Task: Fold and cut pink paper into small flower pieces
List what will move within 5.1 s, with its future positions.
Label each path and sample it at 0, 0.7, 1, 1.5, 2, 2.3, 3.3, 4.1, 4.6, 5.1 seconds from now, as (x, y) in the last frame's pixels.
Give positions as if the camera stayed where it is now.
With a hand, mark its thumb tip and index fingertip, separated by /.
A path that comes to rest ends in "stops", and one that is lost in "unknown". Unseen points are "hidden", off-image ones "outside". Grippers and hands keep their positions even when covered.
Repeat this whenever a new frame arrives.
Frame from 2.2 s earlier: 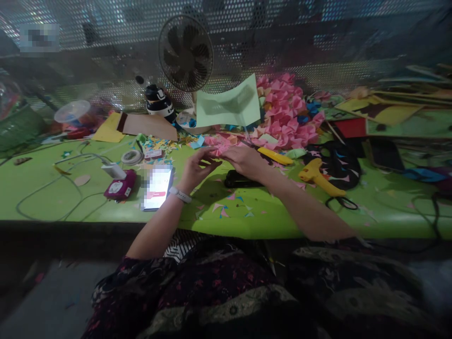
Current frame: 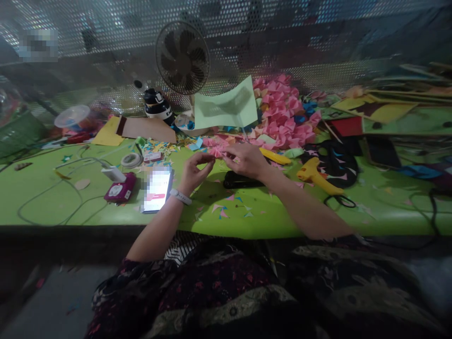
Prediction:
yellow hot glue gun: (314, 174) (314, 174) (314, 174) (314, 174) (314, 174) (314, 174) (314, 174) (314, 174) (310, 172) (360, 158)
folded pink paper flower: (218, 153) hidden hidden hidden hidden (208, 142) (223, 153) (217, 154) (208, 157) (212, 153)
left hand: (216, 161)/(214, 160) (211, 163)/(211, 163) (210, 170)/(210, 171) (207, 162)/(207, 158) (213, 155)/(211, 156) (212, 148)/(211, 148) (225, 159)/(220, 155) (219, 153)/(215, 158) stops
right hand: (223, 158)/(218, 153) (262, 140)/(260, 140) (257, 151)/(256, 151) (264, 146)/(263, 146) (264, 147)/(265, 147) (244, 148)/(240, 145) (228, 149)/(232, 154) (224, 148)/(225, 149) (313, 180)/(319, 174) (332, 166)/(335, 165)

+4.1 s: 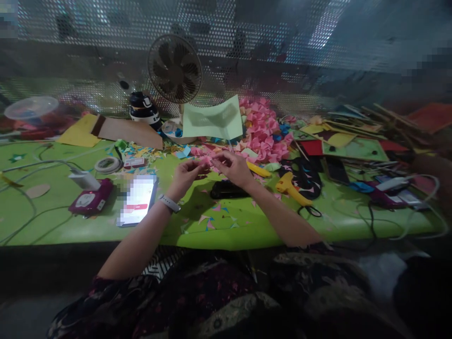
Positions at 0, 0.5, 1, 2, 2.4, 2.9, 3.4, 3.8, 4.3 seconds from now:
yellow hot glue gun: (290, 187) (286, 184) (324, 175) (225, 160) stops
folded pink paper flower: (206, 164) (197, 166) (201, 163) stops
right hand: (213, 158)/(214, 159) (288, 191)/(293, 187) (303, 180)/(305, 179) (215, 170)/(218, 165) stops

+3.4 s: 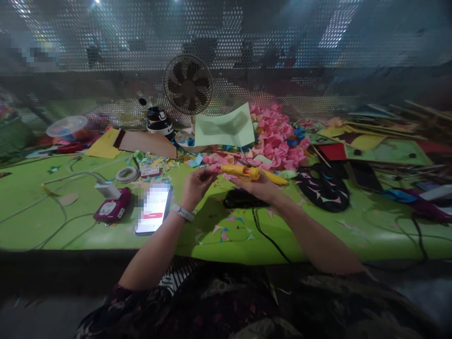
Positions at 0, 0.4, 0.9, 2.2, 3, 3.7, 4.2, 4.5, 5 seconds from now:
yellow hot glue gun: (242, 171) (241, 172) (241, 173) (242, 173) (242, 173) (313, 186) (318, 192) (321, 196) (321, 196)
folded pink paper flower: (214, 169) (214, 169) (213, 168) (213, 169) (213, 169) (211, 168) (210, 168) (207, 165) (202, 163)
left hand: (220, 175)/(216, 175) (219, 175)/(216, 176) (219, 175)/(214, 177) (219, 174)/(215, 177) (218, 174)/(214, 175) (217, 174)/(213, 173) (215, 172)/(211, 173) (211, 169)/(209, 171) (204, 161)/(202, 167)
right hand: (227, 181)/(227, 173) (228, 180)/(227, 172) (228, 181)/(227, 175) (227, 181)/(228, 179) (229, 180)/(228, 178) (301, 195)/(313, 190) (314, 197)/(325, 195) (255, 177)/(253, 179) (220, 182)/(218, 180)

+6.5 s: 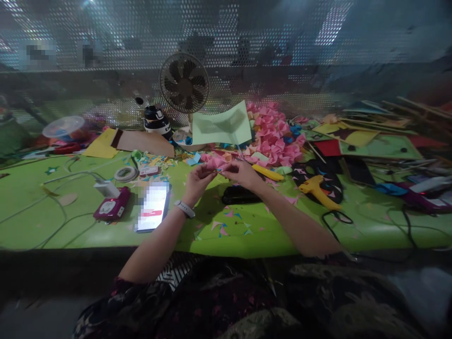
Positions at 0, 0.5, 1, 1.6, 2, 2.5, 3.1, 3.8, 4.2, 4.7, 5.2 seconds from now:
left hand: (219, 174)/(213, 168) (220, 173)/(213, 167) (219, 173)/(212, 167) (219, 173)/(211, 166) (219, 173)/(212, 167) (216, 170)/(212, 167) (217, 173)/(217, 176) (218, 175)/(219, 177) stops

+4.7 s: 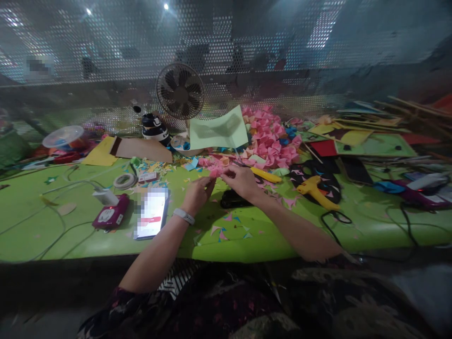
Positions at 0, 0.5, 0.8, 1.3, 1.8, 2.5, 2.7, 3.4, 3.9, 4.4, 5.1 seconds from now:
left hand: (215, 181)/(216, 185) (215, 180)/(216, 184) (216, 179)/(216, 181) (219, 181)/(219, 181) (217, 181)/(219, 180) (216, 180)/(216, 178) (216, 180)/(217, 179) (216, 180)/(218, 180) (212, 176)/(212, 174) (211, 176)/(213, 169) (210, 175)/(211, 171)
right hand: (222, 174)/(222, 177) (220, 174)/(221, 176) (223, 173)/(222, 167) (222, 173)/(219, 170) (222, 173)/(218, 171) (221, 172)/(217, 169) (221, 175)/(218, 168) (222, 173)/(217, 166) (225, 168)/(222, 165) (220, 173)/(216, 173) (222, 172)/(217, 169)

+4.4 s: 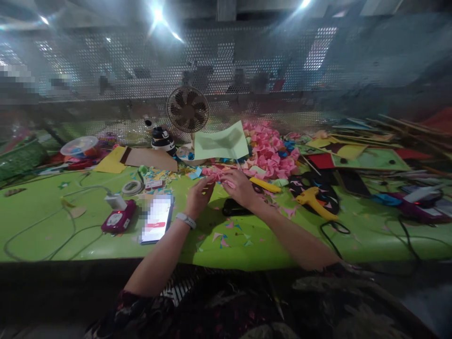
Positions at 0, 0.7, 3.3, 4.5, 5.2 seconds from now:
small pink paper square: hidden hidden (235, 180) (235, 180) (223, 185)
left hand: (214, 185)/(216, 178) (213, 183)/(214, 180) (219, 189)/(219, 194) (219, 195)/(219, 199) (222, 188)/(222, 190)

